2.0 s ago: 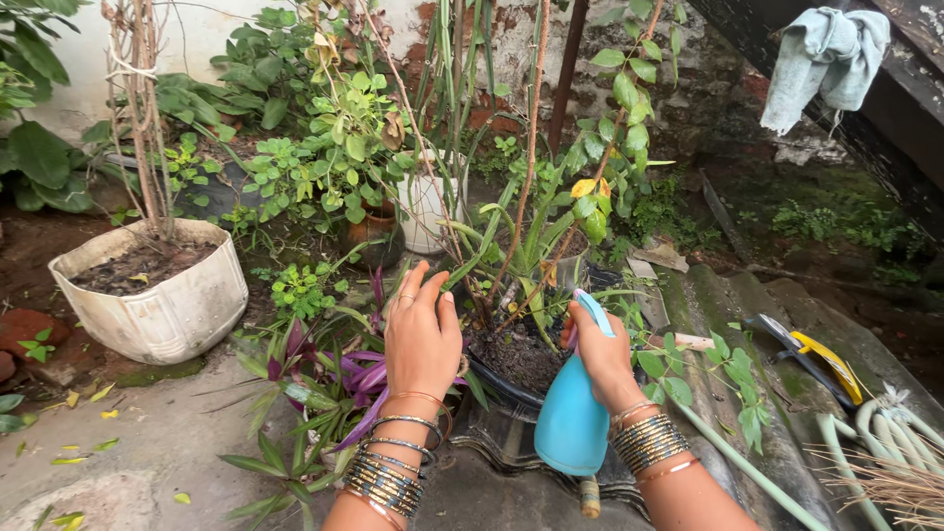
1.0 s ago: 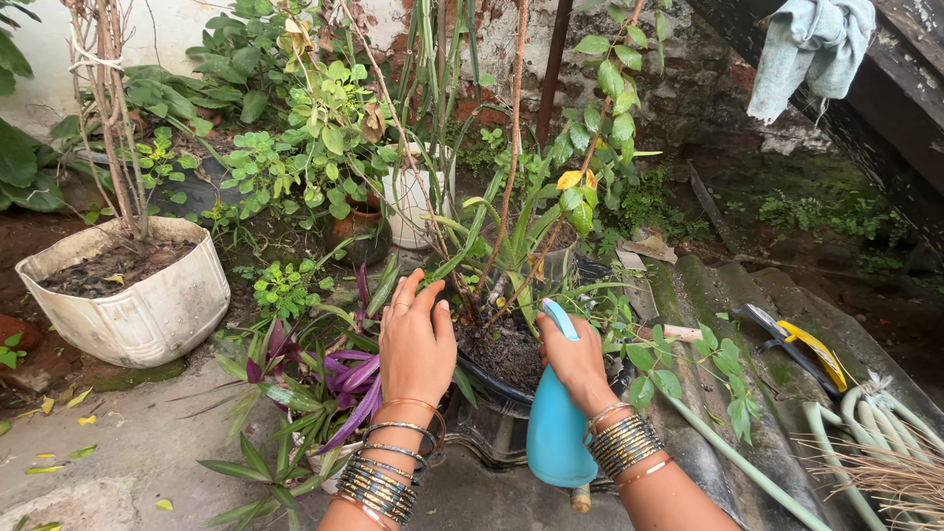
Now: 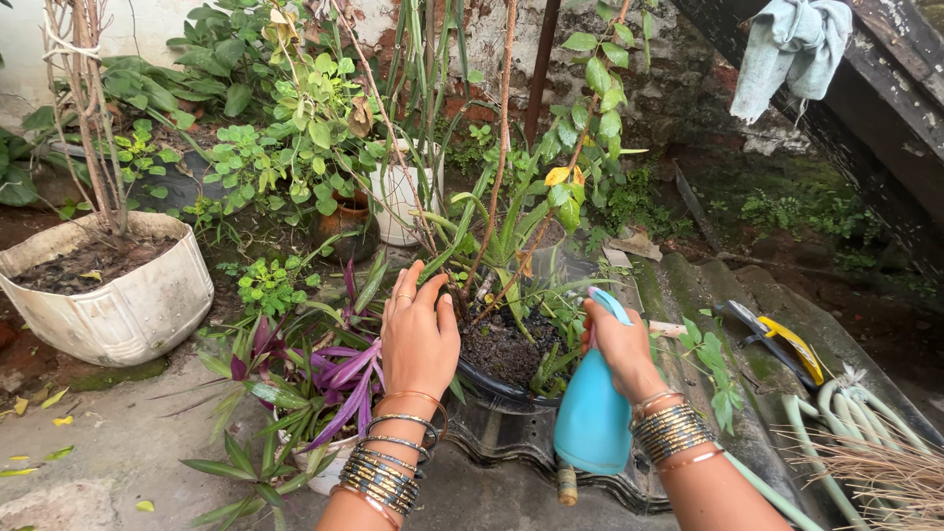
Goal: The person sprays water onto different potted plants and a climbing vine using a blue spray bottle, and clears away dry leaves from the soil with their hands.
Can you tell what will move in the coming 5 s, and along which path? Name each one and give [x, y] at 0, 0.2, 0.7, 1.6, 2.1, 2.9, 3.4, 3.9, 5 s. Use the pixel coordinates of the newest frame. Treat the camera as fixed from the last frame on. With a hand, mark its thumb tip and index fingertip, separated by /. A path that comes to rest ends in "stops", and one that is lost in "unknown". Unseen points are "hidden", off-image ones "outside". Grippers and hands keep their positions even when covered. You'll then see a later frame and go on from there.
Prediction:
blue spray bottle: [594, 407] [613, 420] [602, 430] [456, 473] [453, 374] [511, 389] [519, 412] [528, 423] [800, 293]
left hand: [444, 296]/[441, 278] [449, 298]/[446, 281] [428, 300]/[424, 284] [239, 355]/[228, 331] [277, 215]/[243, 169] [322, 253]/[308, 221] [375, 262]/[362, 233] [377, 275]/[369, 252] [633, 273]/[630, 252]
right hand: [589, 302]/[585, 324] [596, 313]/[592, 334] [578, 321]/[577, 343] [404, 379]/[409, 391] [433, 251]/[429, 273] [500, 285]/[496, 303] [510, 306]/[503, 331] [526, 322]/[519, 348] [806, 200]/[767, 219]

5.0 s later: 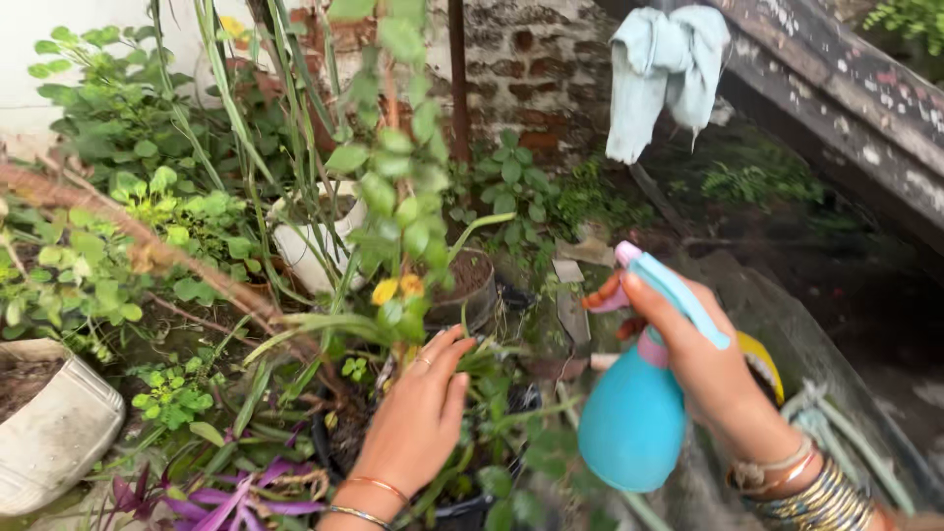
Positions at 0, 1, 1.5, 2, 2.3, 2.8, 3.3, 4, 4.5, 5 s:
blue spray bottle: [636, 406] [612, 349] [574, 292] [536, 305] [544, 301] [549, 311] [545, 318] [537, 314] [539, 312] [528, 272]
left hand: [461, 379]/[465, 345] [508, 334]/[508, 306] [512, 320]/[508, 287] [508, 314]/[492, 285] [501, 285]/[482, 252] [482, 303]/[462, 274] [473, 305]/[449, 289] [476, 301]/[454, 283] [473, 292]/[451, 274] [445, 289]/[411, 263]
right hand: [631, 281]/[601, 299] [588, 279]/[581, 298] [540, 240]/[536, 259] [497, 268]/[494, 276] [503, 264]/[505, 276] [502, 278]/[509, 289] [501, 279]/[506, 293] [500, 274]/[506, 287] [498, 275]/[504, 289] [485, 235]/[488, 247]

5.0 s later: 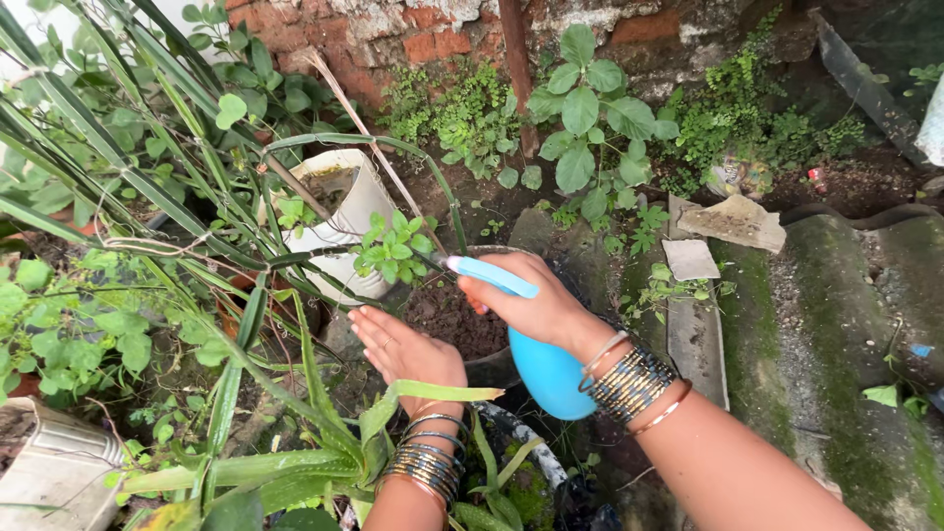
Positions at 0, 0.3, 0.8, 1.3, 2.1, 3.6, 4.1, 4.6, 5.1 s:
blue spray bottle: [546, 360] [524, 355] [546, 375] [561, 395] [576, 397] [558, 412] [570, 395] [563, 390] [557, 390]
left hand: [425, 339]/[359, 307] [416, 343]/[348, 304] [423, 354]/[360, 309] [425, 364]/[369, 324] [434, 362]/[374, 323] [438, 377]/[379, 329] [420, 377]/[369, 331] stops
right hand: [461, 284]/[474, 298] [441, 285]/[453, 294] [469, 311]/[478, 302] [485, 331]/[500, 314] [507, 326]/[518, 329] [482, 352]/[496, 358] [470, 376]/[486, 377] [458, 365]/[477, 365] [455, 377]/[471, 372]

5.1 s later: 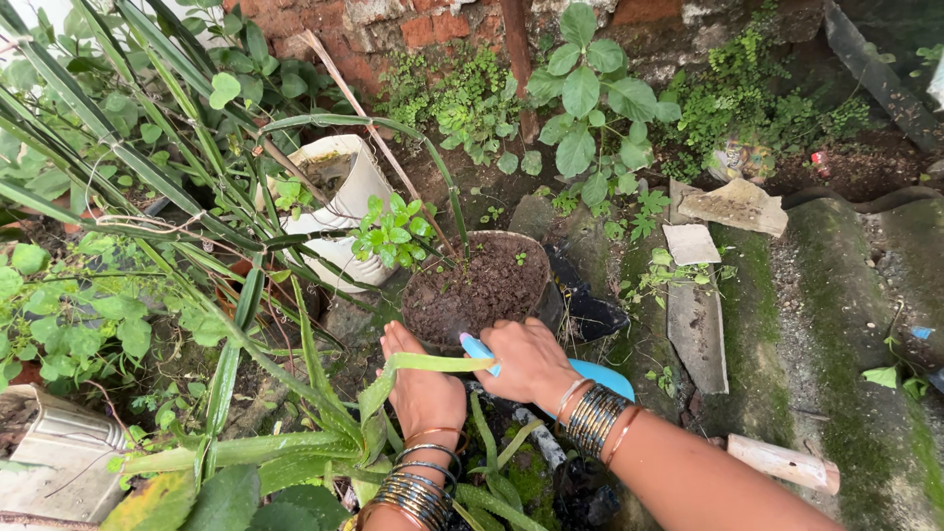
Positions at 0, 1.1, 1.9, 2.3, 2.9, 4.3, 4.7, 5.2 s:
blue spray bottle: [584, 378] [591, 379] [606, 366] [601, 367] [559, 385] [469, 413] stops
left hand: [437, 369]/[390, 321] [438, 365]/[392, 320] [439, 368]/[393, 318] [438, 371]/[393, 319] [567, 347]/[523, 288] [442, 321]/[447, 339] [455, 320]/[460, 342] [453, 316]/[457, 342]
right hand: [478, 365]/[495, 359] [513, 291]/[531, 322] [545, 264]/[554, 298] [548, 263]/[558, 299] [463, 288]/[501, 301] [569, 291]/[569, 297] [580, 294]/[579, 299] [576, 296]/[575, 300]

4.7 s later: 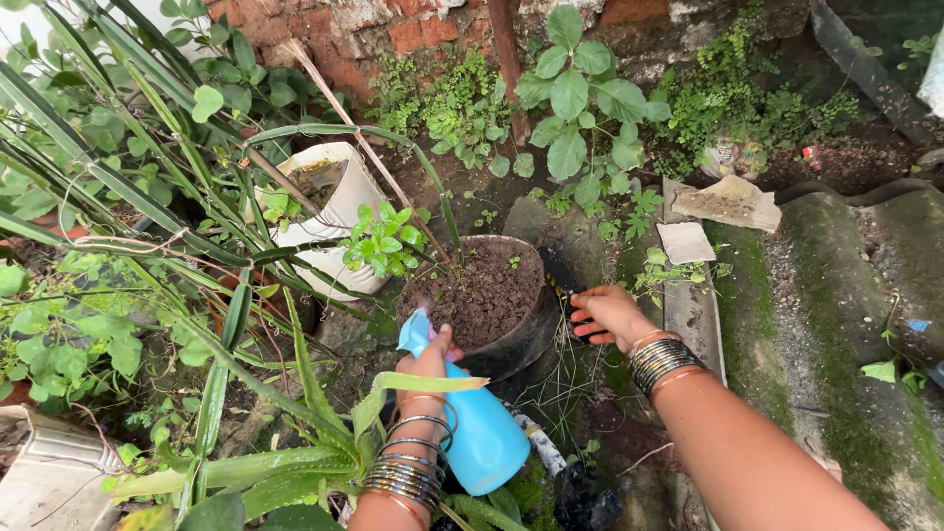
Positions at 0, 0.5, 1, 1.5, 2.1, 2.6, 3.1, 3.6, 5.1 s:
blue spray bottle: [472, 423] [468, 423] [474, 422] [479, 426] [486, 433] [540, 379] [569, 392] [578, 405] [588, 388]
left hand: [447, 330]/[454, 351] [446, 326]/[451, 351] [457, 325]/[459, 350] [473, 333]/[472, 364] [482, 322]/[468, 340] [521, 323]/[479, 315] [421, 352]/[405, 331] [433, 362]/[413, 332] [426, 358]/[397, 323]
right hand: [574, 298]/[573, 303] [569, 300]/[569, 304] [568, 302]/[569, 307] [570, 301]/[568, 306] [505, 390]/[472, 352] [491, 342]/[484, 303] [499, 332]/[517, 328] [499, 342]/[508, 349] [518, 313]/[533, 328]

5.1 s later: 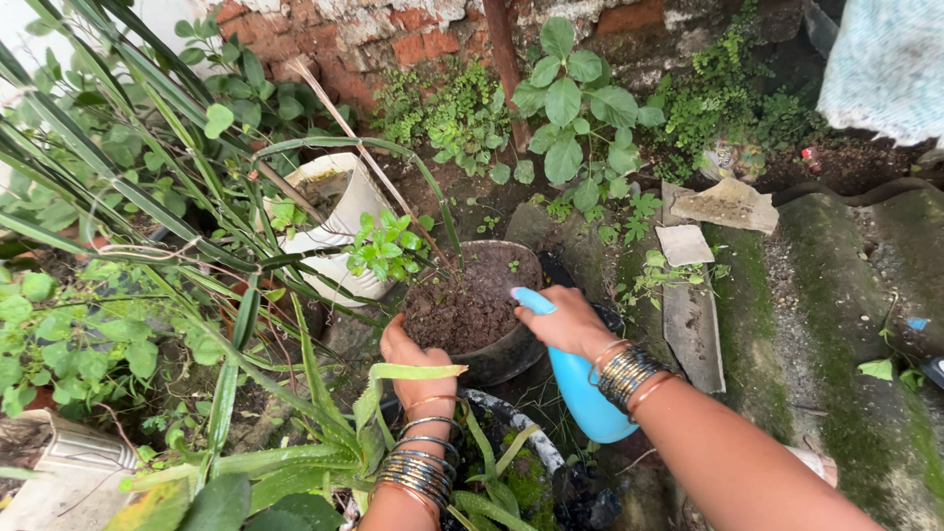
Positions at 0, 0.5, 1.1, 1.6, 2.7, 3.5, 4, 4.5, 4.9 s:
blue spray bottle: [586, 385] [598, 385] [598, 379] [564, 382] [552, 410] outside outside outside outside
left hand: [426, 352]/[398, 318] [424, 349]/[397, 314] [423, 351]/[399, 314] [422, 348]/[386, 312] [465, 369]/[429, 316] outside outside outside outside
right hand: [517, 310]/[532, 325] [536, 311]/[550, 327] [538, 301]/[550, 319] [495, 304]/[512, 319] [483, 325]/[496, 314] [233, 472]/[282, 380] outside outside outside

